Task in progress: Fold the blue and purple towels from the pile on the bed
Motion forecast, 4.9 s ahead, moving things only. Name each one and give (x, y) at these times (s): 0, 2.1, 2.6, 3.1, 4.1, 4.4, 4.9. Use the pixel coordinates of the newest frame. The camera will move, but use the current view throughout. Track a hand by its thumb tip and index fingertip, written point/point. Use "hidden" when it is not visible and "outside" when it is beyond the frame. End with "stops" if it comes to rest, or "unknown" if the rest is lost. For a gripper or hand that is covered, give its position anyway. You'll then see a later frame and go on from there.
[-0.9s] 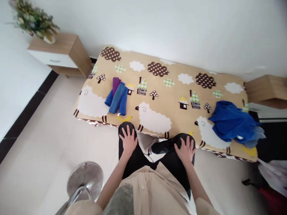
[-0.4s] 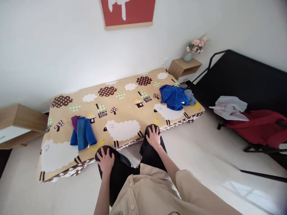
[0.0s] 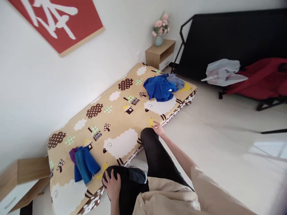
blue towel: hidden (135, 142) (133, 152) (134, 152) (111, 208) outside outside
left hand: (116, 173)/(112, 170) (116, 178)/(116, 173) (138, 181)/(134, 174) (137, 187)/(137, 173) outside unknown
right hand: (152, 126)/(152, 121) (137, 169)/(132, 173) (137, 183)/(132, 174) (137, 176)/(136, 177) (144, 159)/(140, 160) outside (151, 189)/(148, 191)

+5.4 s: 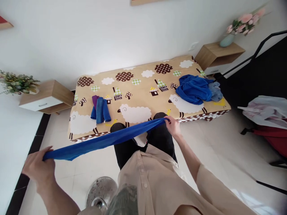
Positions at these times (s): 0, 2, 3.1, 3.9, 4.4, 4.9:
blue towel: (110, 139) (144, 95) (142, 102) (141, 103) (140, 105) (137, 105)
right hand: (164, 122)/(162, 120) (185, 80)/(183, 78) (171, 108)/(169, 110) (164, 106)/(164, 105) (145, 107)/(143, 103) (158, 98)/(159, 94)

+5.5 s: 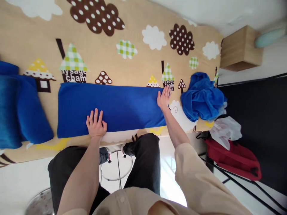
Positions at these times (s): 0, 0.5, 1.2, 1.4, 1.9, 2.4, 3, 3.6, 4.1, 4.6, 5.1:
blue towel: (117, 108) (122, 110) (135, 108) (136, 108) (137, 106) (137, 107) (129, 104) (119, 109) (115, 109) (119, 107) (122, 106)
left hand: (105, 122)/(103, 111) (105, 123)/(104, 111) (104, 123)/(103, 112) (97, 124)/(96, 114) (113, 123)/(115, 113) (75, 87)/(69, 76) (89, 114)/(81, 104) (95, 125)/(90, 113) stops
right hand: (158, 95)/(163, 88) (161, 115)/(168, 107) (125, 118)/(130, 108) (125, 118)/(130, 108) (124, 118)/(129, 108) (124, 118)/(129, 108) (125, 117)/(130, 107) (143, 102)/(147, 95) (152, 100)/(158, 95) (123, 131)/(122, 131) (125, 129)/(125, 130)

